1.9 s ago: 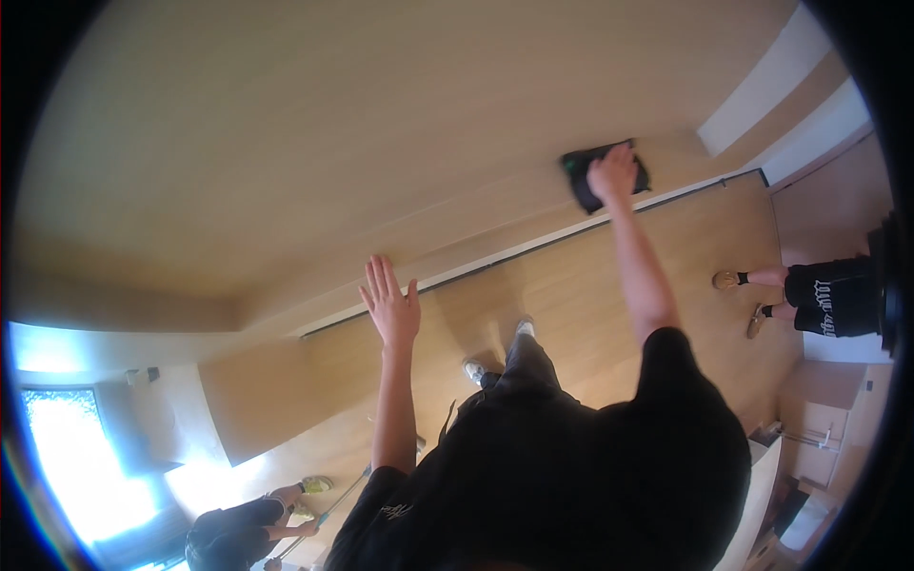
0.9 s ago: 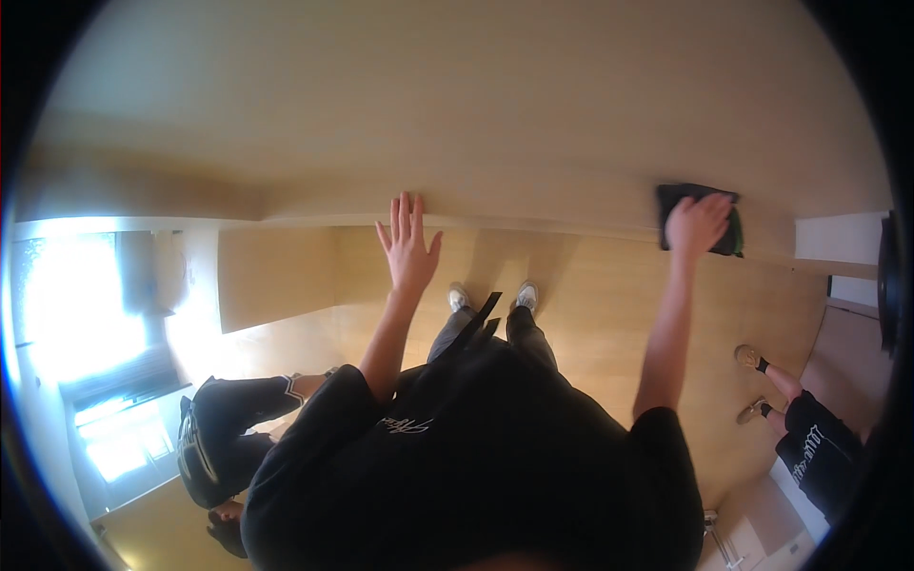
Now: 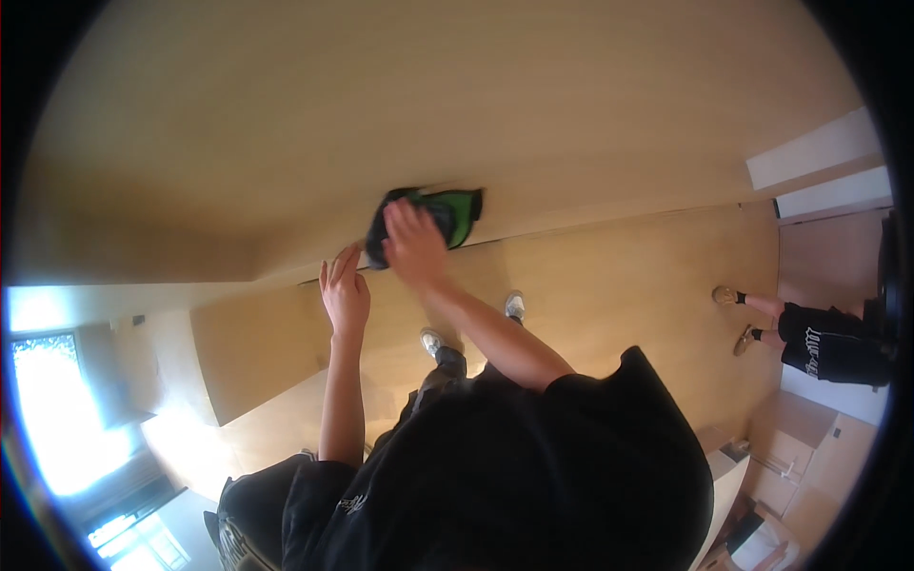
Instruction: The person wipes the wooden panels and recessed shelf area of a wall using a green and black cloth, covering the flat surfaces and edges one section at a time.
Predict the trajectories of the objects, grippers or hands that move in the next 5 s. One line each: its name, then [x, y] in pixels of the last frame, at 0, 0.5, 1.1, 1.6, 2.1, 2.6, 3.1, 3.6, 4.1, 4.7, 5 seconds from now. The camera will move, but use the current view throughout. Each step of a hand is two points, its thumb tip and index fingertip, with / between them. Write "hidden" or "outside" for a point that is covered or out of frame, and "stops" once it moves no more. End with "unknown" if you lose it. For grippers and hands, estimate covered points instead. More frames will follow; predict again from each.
green and black cloth: [424, 224] [637, 183] [711, 185] [604, 192] [649, 220] [605, 251] [634, 245] [395, 258] [596, 240] [671, 233] [719, 221]
left hand: [353, 273]/[358, 253] [402, 258]/[383, 231] [516, 242]/[516, 197] [524, 242]/[529, 193] [464, 300]/[456, 256] [448, 311]/[444, 271] [449, 303]/[439, 267] [382, 335]/[379, 339] [404, 313]/[389, 282] [419, 279]/[384, 257] [390, 264]/[354, 254]
right hand: [394, 241]/[400, 205] [627, 165]/[657, 163] [706, 165]/[725, 166] [590, 182]/[619, 165] [634, 205]/[663, 189] [578, 253]/[593, 223] [616, 237]/[635, 215] [366, 285]/[356, 254] [553, 236]/[581, 211] [652, 218]/[674, 204] [715, 201]/[732, 201]

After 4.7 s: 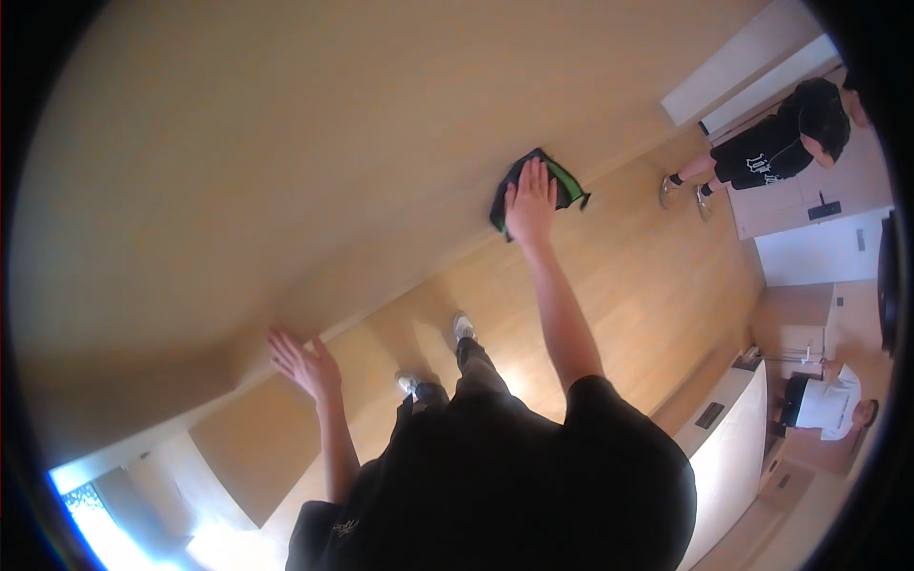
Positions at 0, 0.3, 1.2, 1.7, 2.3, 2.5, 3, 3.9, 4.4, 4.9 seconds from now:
green and black cloth: [536, 191] [597, 154] [609, 146] [401, 258] [320, 310] [328, 310] [339, 319] [246, 383] [295, 348] [270, 363]
left hand: [313, 336]/[277, 328] [292, 331]/[262, 334] [319, 325]/[284, 327] [336, 384]/[332, 384] [211, 433]/[215, 431] [163, 431]/[143, 434] [151, 428]/[123, 430] [136, 446]/[115, 443] [132, 432]/[113, 424] [129, 432]/[109, 428]
right hand: [509, 186]/[527, 162] [583, 138]/[604, 128] [599, 133]/[616, 123] [376, 266]/[380, 236] [309, 334]/[293, 315] [313, 325]/[305, 307] [332, 310]/[363, 304] [240, 382]/[262, 371] [289, 344]/[298, 337] [266, 361]/[286, 355]

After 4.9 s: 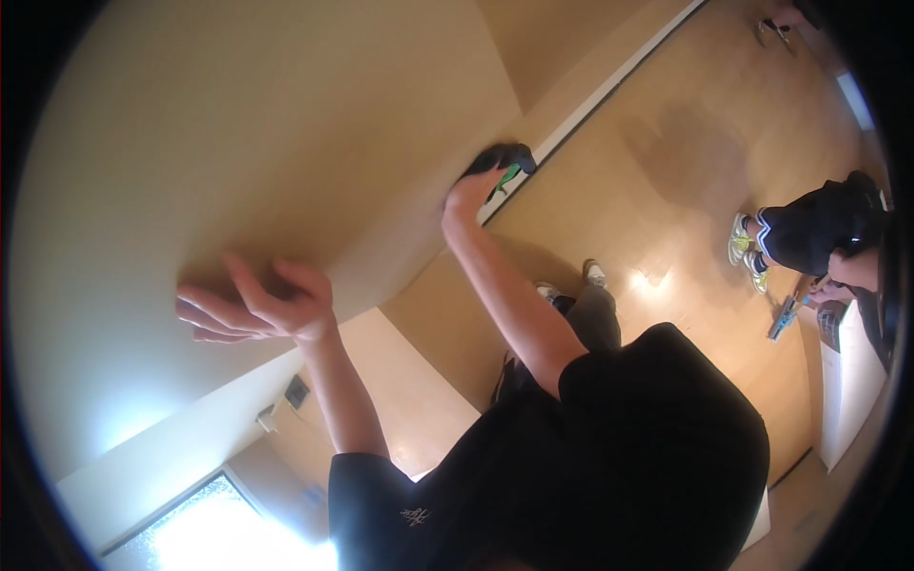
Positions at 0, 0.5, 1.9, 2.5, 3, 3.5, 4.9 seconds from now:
green and black cloth: [497, 168] [397, 207] [504, 228] [459, 235] [429, 236] hidden [429, 140]
left hand: [278, 250]/[224, 247] [272, 242]/[225, 230] [407, 481]/[385, 502] [263, 404]/[181, 414] [252, 361]/[206, 369] [239, 334]/[191, 343] [223, 308]/[199, 291]
right hand: [497, 158]/[513, 157] [384, 213]/[413, 188] [509, 197]/[488, 185] [454, 202]/[432, 190] [395, 265]/[413, 233] unknown

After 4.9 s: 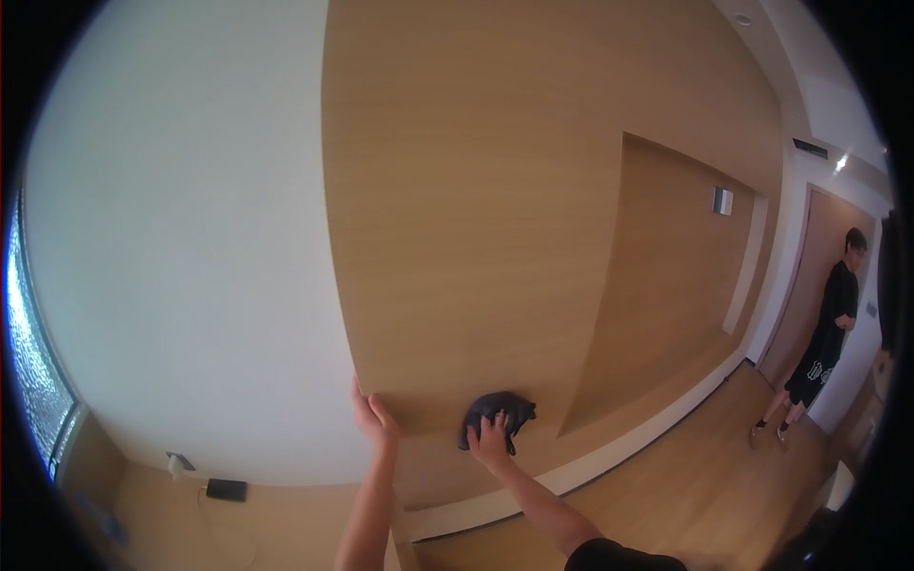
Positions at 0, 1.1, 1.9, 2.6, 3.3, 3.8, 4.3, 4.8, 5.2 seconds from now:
green and black cloth: [496, 421] [530, 402] [540, 392] [532, 211] [680, 146] [606, 110] [443, 165] [523, 128] [499, 305]
left hand: [364, 396]/[349, 376] [328, 404]/[325, 394] [439, 343]/[426, 308] [435, 349]/[430, 316] [548, 276]/[532, 243] [553, 278]/[536, 247] [549, 291]/[534, 257] [402, 367]/[367, 345] [395, 354]/[373, 327]
right hand: [461, 421]/[477, 399] [500, 406]/[510, 386] [522, 387]/[549, 375] [493, 234]/[503, 192] [667, 134]/[679, 119] [584, 97]/[587, 76] [432, 192]/[410, 164] [493, 158]/[485, 120] [490, 327]/[464, 317]

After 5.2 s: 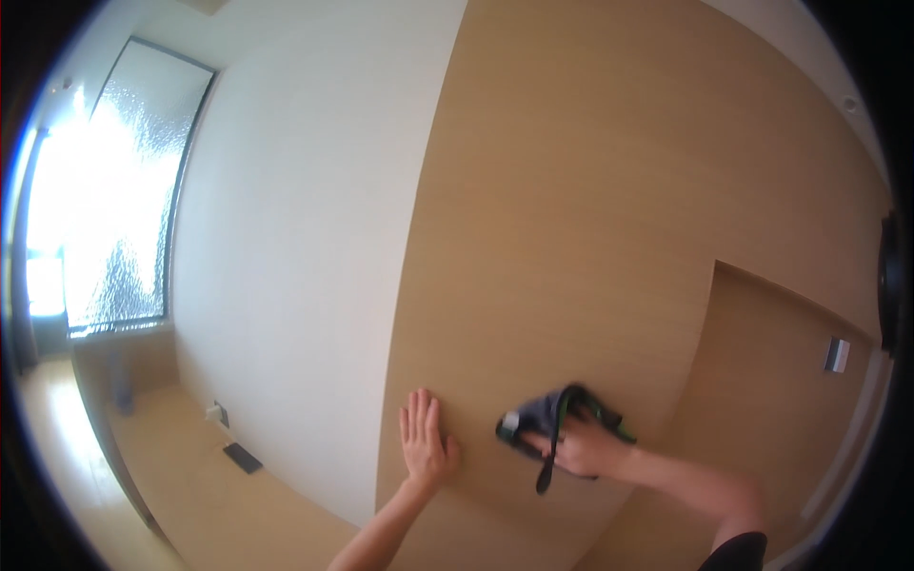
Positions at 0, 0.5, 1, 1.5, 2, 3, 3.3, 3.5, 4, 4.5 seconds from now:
green and black cloth: [564, 431] [509, 65] [457, 284] [492, 176] [599, 248] [728, 164] [770, 201] [676, 240] [769, 272] [817, 298]
left hand: [448, 434]/[436, 400] [451, 392]/[415, 341] [459, 389]/[428, 342] [454, 390]/[425, 339] [447, 391]/[426, 340] [593, 466]/[588, 424] [610, 462]/[599, 417] [620, 465]/[608, 419] [608, 460]/[619, 425] [607, 451]/[620, 418]
right hand: [547, 450]/[523, 429] [470, 72]/[477, 55] [431, 297]/[436, 284] [464, 188]/[472, 140] [571, 249]/[589, 200] [699, 154]/[715, 125] [743, 182]/[754, 166] [655, 245]/[657, 205] [748, 273]/[759, 236] [803, 294]/[812, 264]

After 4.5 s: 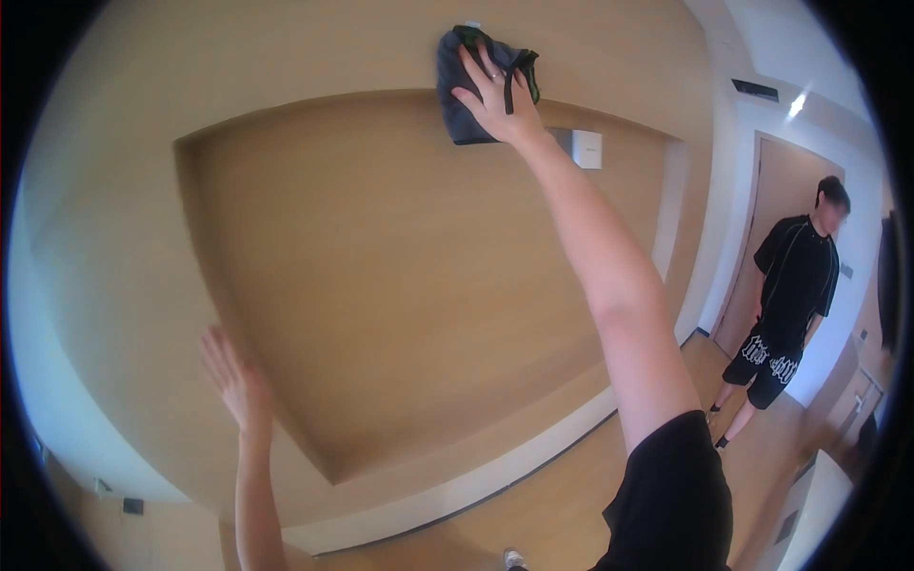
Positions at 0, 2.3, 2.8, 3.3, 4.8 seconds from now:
green and black cloth: [487, 86] [583, 65] [629, 96] [623, 97] [615, 97]
left hand: [246, 359]/[220, 329] outside unknown
right hand: [453, 87]/[461, 46] [564, 52]/[572, 29] [617, 83]/[625, 68] [616, 86]/[623, 70] [603, 78]/[607, 58]

